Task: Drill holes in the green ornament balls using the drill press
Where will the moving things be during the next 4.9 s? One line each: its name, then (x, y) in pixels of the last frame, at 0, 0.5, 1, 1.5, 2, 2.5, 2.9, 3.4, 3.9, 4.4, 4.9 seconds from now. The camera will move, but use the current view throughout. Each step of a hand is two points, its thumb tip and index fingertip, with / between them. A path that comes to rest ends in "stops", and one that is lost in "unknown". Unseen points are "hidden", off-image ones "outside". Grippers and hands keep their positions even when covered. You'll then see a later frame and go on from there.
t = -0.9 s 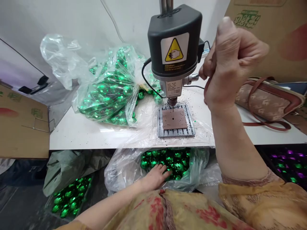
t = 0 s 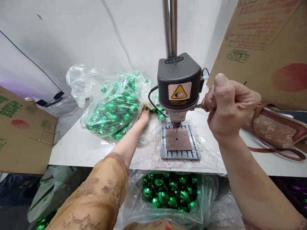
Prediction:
drill press feed lever: (200, 106) (203, 107) (206, 109) (205, 109) (201, 109) (199, 110) (200, 110) (201, 109) (201, 112) (200, 110) (203, 108)
green ornament ball: (146, 111) (158, 123) (175, 135) (180, 138) (179, 138) (178, 138) (179, 138) (178, 138) hidden hidden hidden
green ornament ball: hidden (146, 123) (146, 123) (146, 123) (146, 123) (146, 123) (146, 123) (146, 123) (146, 123) (146, 123) (156, 125)
left hand: (150, 112)/(151, 108) (155, 120)/(157, 115) (174, 134)/(170, 126) (181, 141)/(176, 130) (181, 141)/(176, 130) (181, 141)/(176, 130) (181, 141)/(176, 130) (181, 141)/(176, 130) (179, 207)/(188, 200) (150, 131)/(153, 128) (156, 123)/(155, 117)
right hand: (218, 77)/(217, 108) (220, 75)/(214, 108) (225, 76)/(217, 106) (225, 79)/(218, 107) (222, 103)/(219, 124) (217, 110)/(219, 128) (212, 116)/(222, 132) (222, 92)/(216, 119) (222, 78)/(219, 96) (221, 72)/(215, 100) (219, 68)/(213, 100)

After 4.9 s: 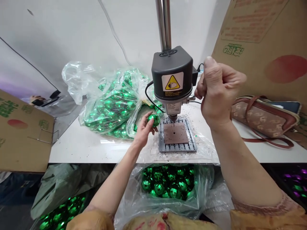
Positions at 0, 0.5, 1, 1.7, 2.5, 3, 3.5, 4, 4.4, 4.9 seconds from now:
drill press feed lever: (194, 98) (195, 98) (196, 98) (196, 99) (194, 100) (194, 101) (195, 104) (195, 101) (194, 101) (192, 99)
green ornament ball: (153, 120) (171, 128) (172, 130) (175, 130) (175, 129) (175, 130) (175, 131) (172, 157) hidden hidden
left hand: (153, 118)/(153, 112) (171, 127)/(168, 123) (173, 127)/(170, 124) (178, 133)/(173, 124) (178, 134)/(174, 125) (179, 134)/(173, 125) (178, 134)/(173, 125) (177, 164)/(174, 151) (169, 193)/(175, 186) (161, 116)/(161, 110)
right hand: (206, 58)/(204, 90) (212, 58)/(206, 88) (212, 58)/(207, 88) (210, 61)/(206, 89) (212, 94)/(211, 115) (207, 103)/(211, 120) (201, 113)/(208, 126) (210, 69)/(208, 93) (210, 67)/(208, 94) (210, 65)/(207, 95)

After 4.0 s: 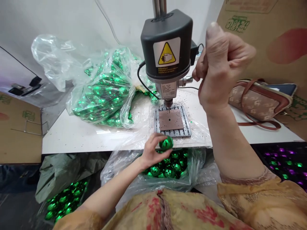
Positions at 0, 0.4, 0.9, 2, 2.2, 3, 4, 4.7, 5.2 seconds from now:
green ornament ball: (154, 97) (154, 97) (154, 99) (166, 114) (168, 115) (169, 116) (170, 117) (165, 121) hidden
left hand: (171, 149)/(168, 138) (164, 174)/(169, 168) (156, 104)/(156, 98) (168, 118)/(163, 109) (170, 119)/(165, 110) (174, 121)/(168, 111) (173, 121)/(169, 112) (171, 124)/(164, 116) (159, 182)/(163, 171)
right hand: (213, 28)/(206, 70) (213, 25)/(207, 71) (213, 25)/(205, 72) (216, 25)/(205, 73) (218, 24)/(206, 73) (214, 52)/(206, 89) (201, 87)/(205, 105) outside/(205, 59) (206, 10)/(205, 59)

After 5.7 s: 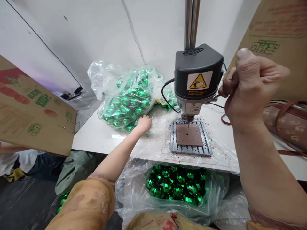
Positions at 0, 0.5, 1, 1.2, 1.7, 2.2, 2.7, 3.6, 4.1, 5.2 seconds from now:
drill press feed lever: (218, 95) (218, 96) (220, 95) (221, 95) (223, 96) (224, 96) (226, 95) (222, 97) (219, 99) (220, 98)
green ornament ball: (147, 119) (155, 115) (175, 126) (179, 131) (178, 131) (180, 125) (185, 127) (188, 130) stops
left hand: (148, 122)/(151, 122) (161, 116)/(160, 113) (176, 125)/(174, 117) (176, 128)/(178, 122) (173, 124)/(178, 126) (181, 125)/(177, 119) (188, 130)/(183, 122) (193, 134)/(186, 125) stops
right hand: (240, 47)/(234, 83) (241, 48)/(232, 85) (246, 42)/(232, 84) (258, 35)/(232, 83) (260, 38)/(235, 82) (255, 40)/(234, 84) (259, 49)/(235, 84) (256, 53)/(236, 90) (241, 94)/(233, 116) (235, 96)/(230, 119)

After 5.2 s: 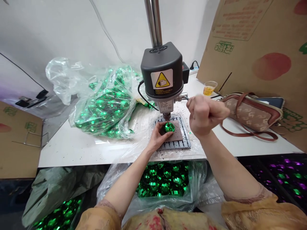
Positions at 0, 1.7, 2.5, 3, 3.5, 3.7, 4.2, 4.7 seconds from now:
green ornament ball: hidden hidden (128, 126) (139, 127) (155, 128) (153, 126) (154, 126) (162, 126)
right hand: (196, 95)/(197, 116) (196, 57)/(195, 89) (196, 57)/(194, 90) (198, 56)/(195, 89) (200, 54)/(197, 88) (202, 53)/(197, 88) (202, 53)/(196, 88) (202, 52)/(196, 84)

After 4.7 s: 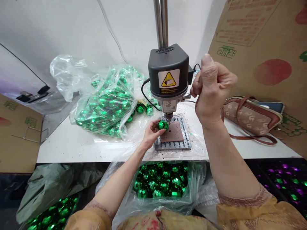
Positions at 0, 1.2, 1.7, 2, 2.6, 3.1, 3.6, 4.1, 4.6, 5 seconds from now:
green ornament ball: (163, 126) (170, 128) (170, 129) (170, 129) (170, 129) (167, 151) hidden hidden hidden hidden
green ornament ball: (149, 110) (149, 110) (149, 110) (149, 110) (149, 110) (149, 110) (149, 110) (149, 111) (145, 109) (159, 124)
left hand: (166, 129)/(160, 121) (175, 133)/(169, 123) (175, 133)/(169, 124) (175, 133)/(169, 124) (175, 133)/(169, 124) (171, 158)/(168, 146) (156, 180)/(154, 175) (150, 115)/(153, 114) (148, 108)/(146, 105) (158, 120)/(157, 117)
right hand: (210, 53)/(200, 85) (208, 81)/(204, 107) (203, 96)/(204, 114) (201, 101)/(205, 118) (196, 108)/(201, 123) (207, 56)/(201, 82) (203, 55)/(202, 81) (202, 53)/(200, 84) (202, 51)/(200, 85) (205, 52)/(199, 82)

